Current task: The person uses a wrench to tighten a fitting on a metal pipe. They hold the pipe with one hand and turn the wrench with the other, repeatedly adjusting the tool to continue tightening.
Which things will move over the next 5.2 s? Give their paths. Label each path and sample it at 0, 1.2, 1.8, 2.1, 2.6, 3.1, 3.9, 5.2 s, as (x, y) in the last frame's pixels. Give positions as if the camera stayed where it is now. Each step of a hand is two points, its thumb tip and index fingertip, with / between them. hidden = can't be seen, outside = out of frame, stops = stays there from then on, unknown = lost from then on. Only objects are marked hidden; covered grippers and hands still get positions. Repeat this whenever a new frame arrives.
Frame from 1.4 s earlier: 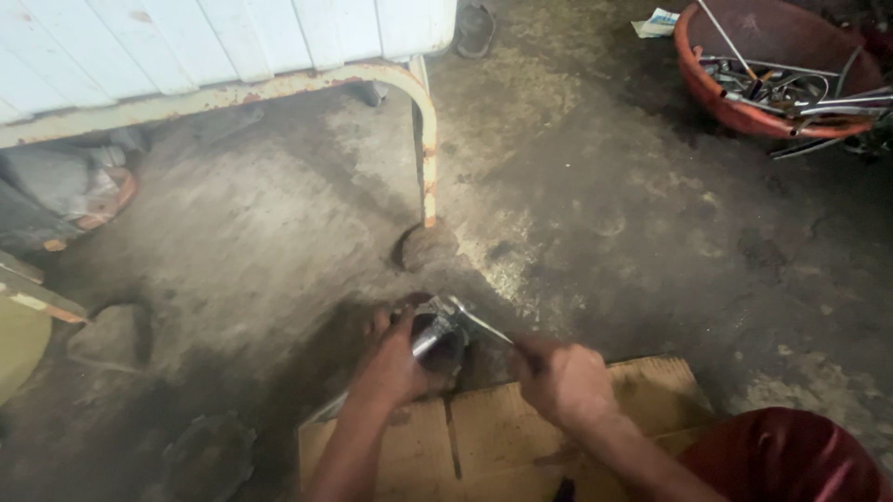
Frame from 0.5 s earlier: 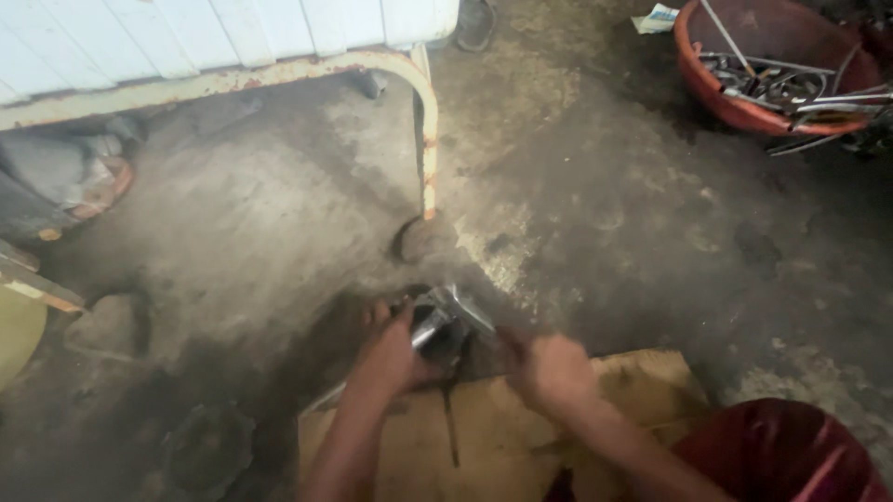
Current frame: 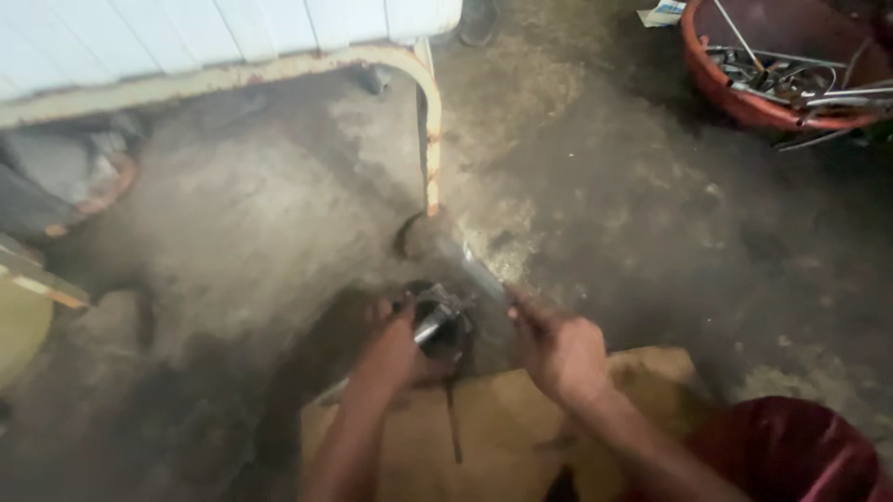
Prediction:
silver open-end wrench: (488, 283) (496, 301) (504, 293) (504, 285) (496, 304) (507, 298) (504, 303) (484, 274)
dark metal ring: (435, 323) (435, 326) (438, 325) (436, 321) (434, 324) (427, 309) (409, 284) (409, 284)
left hand: (452, 377)/(405, 294) (451, 371)/(406, 289) (453, 372)/(422, 291) (451, 370)/(414, 292) (453, 368)/(410, 283) (444, 343)/(424, 285) (433, 333)/(430, 317) (407, 338)/(416, 324)
right hand: (513, 328)/(507, 301) (532, 332)/(516, 309) (529, 330)/(523, 308) (534, 328)/(526, 304) (531, 325)/(526, 309) (537, 324)/(538, 308) (529, 327)/(527, 306) (518, 324)/(508, 294)

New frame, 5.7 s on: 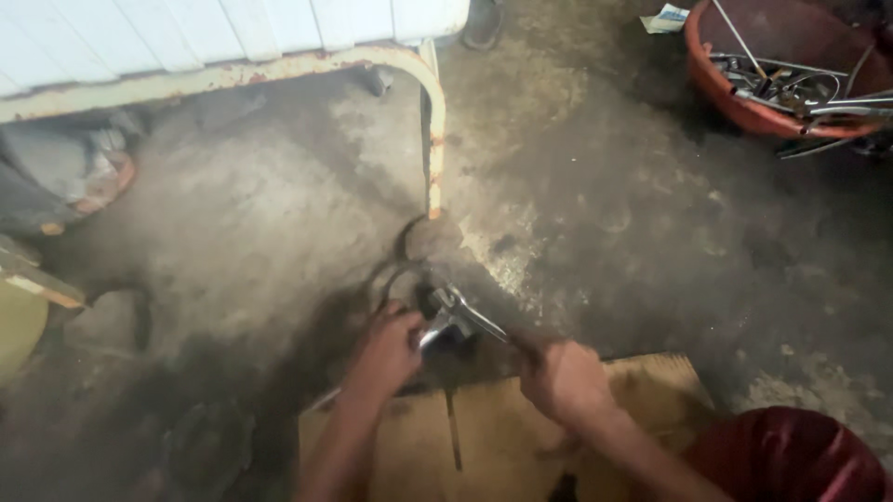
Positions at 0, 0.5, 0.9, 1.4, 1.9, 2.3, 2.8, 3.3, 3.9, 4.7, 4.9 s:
silver open-end wrench: (483, 319) (518, 311) (512, 308) (571, 123) (496, 197) (507, 288) (504, 278) (495, 291) (470, 309) (482, 281) (488, 288)
chrome pipe with T-shaped fitting: (423, 339) (418, 330) (401, 327) (402, 319) (402, 319) (408, 310) (426, 325) (412, 325) (409, 325) stops
dark metal ring: (412, 291) (412, 291) (412, 291) (412, 291) (412, 291) (411, 279) (419, 301) (411, 299) (405, 298) (410, 314) (412, 314)
left hand: (414, 335)/(421, 324) (413, 338)/(418, 320) (403, 350)/(389, 312) (244, 343)/(250, 285) (385, 211)/(379, 180) (420, 325)/(399, 241) (425, 349)/(391, 265) (443, 336)/(375, 271) (442, 335)/(368, 276) (442, 349)/(378, 280) (449, 333)/(379, 282)
right hand: (516, 352)/(509, 327) (538, 332)/(553, 316) (521, 323)/(533, 328) (606, 159)/(605, 134) (532, 187)/(521, 173) (522, 302)/(534, 290) (521, 305)/(525, 286) (519, 322)/(521, 301) (508, 342)/(499, 323) (513, 321)/(512, 310) (520, 323)/(513, 297)

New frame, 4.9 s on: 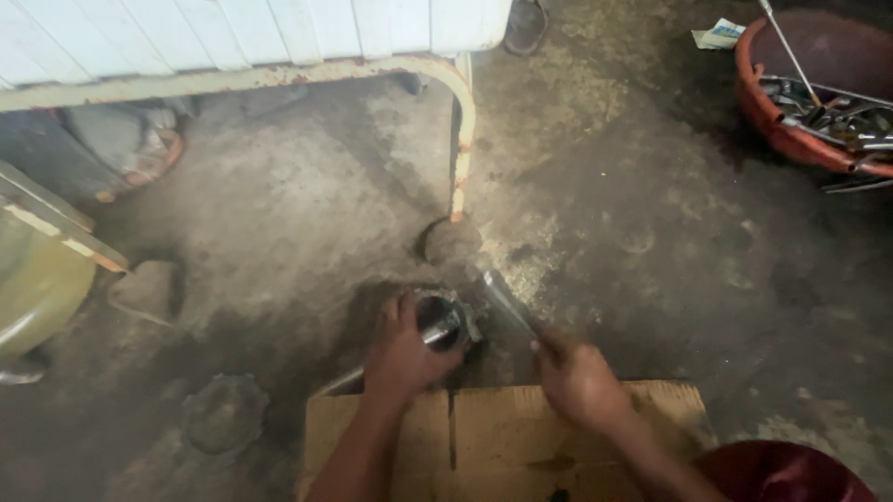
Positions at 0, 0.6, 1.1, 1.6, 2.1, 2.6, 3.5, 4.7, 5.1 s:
silver open-end wrench: (512, 305) (509, 309) (502, 294) (515, 287) (501, 312) (516, 291) (506, 286) (520, 271) (505, 288)
right hand: (540, 345)/(536, 317) (531, 341)/(529, 322) (528, 349)/(527, 323) (526, 341)/(525, 327) (519, 344)/(516, 316) (522, 351)/(526, 325) (516, 352)/(516, 318) (530, 350)/(533, 309) (526, 353)/(527, 308)

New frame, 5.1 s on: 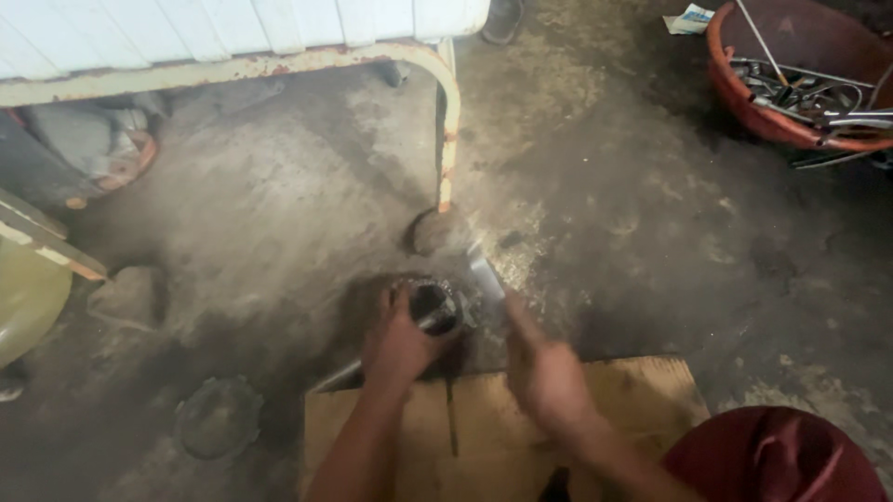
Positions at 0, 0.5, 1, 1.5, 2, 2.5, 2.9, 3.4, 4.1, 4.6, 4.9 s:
silver open-end wrench: (490, 280) (490, 278) (467, 322) (496, 301) (482, 319) (479, 319) (483, 314) (494, 269) (489, 280) (479, 293) (470, 300)
dark metal ring: (431, 308) (434, 311) (425, 311) (433, 324) (436, 324) stops
left hand: (463, 333)/(399, 281) (461, 332)/(403, 283) (459, 335)/(405, 279) (466, 342)/(404, 288) (466, 357)/(419, 287) (467, 359)/(423, 286) (462, 365)/(423, 284) (464, 354)/(428, 288) (463, 360)/(423, 288) (466, 356)/(423, 285) (467, 354)/(425, 282)
right hand: (514, 343)/(512, 299) (511, 346)/(505, 312) (506, 369)/(490, 317) (521, 346)/(514, 309) (510, 351)/(500, 325) (514, 356)/(502, 323) (511, 343)/(504, 318) (510, 337)/(507, 294) (498, 354)/(494, 314) (500, 348)/(493, 306) (492, 354)/(488, 316)

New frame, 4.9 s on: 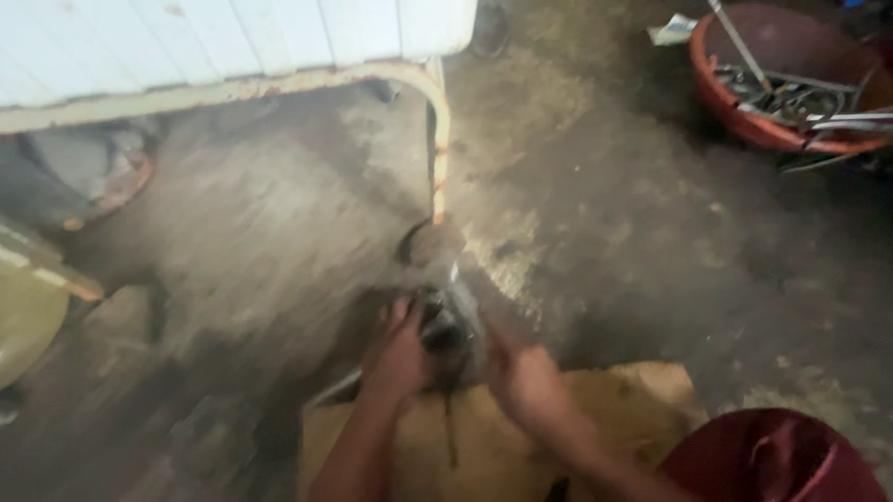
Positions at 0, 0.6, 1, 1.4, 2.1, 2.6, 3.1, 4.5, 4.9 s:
silver open-end wrench: (466, 304) (472, 299) (487, 311) (480, 313) (484, 303) (486, 288) (488, 301) (486, 283) (480, 321)
right hand: (490, 358)/(484, 319) (497, 366)/(482, 326) (519, 344)/(507, 307) (510, 346)/(503, 315) (507, 347)/(496, 311) (518, 343)/(510, 309) (514, 339)/(507, 306) (513, 346)/(509, 311) (512, 351)/(503, 317)

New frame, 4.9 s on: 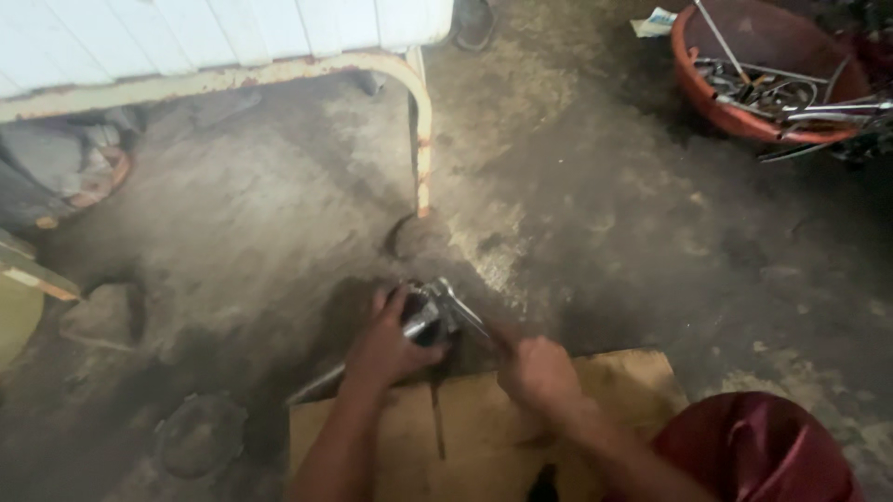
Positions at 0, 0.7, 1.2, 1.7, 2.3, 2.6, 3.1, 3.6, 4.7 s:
silver open-end wrench: (469, 315) (467, 305) (468, 274) (460, 286) (461, 290) (468, 281) (458, 299) (466, 306) (466, 304)
right hand: (501, 344)/(491, 311) (502, 329)/(490, 300) (498, 339)/(490, 314) (495, 334)/(480, 301) (489, 329)/(480, 306) (484, 332)/(480, 305) (486, 335)/(478, 316) (495, 331)/(490, 310) (503, 331)/(495, 305)

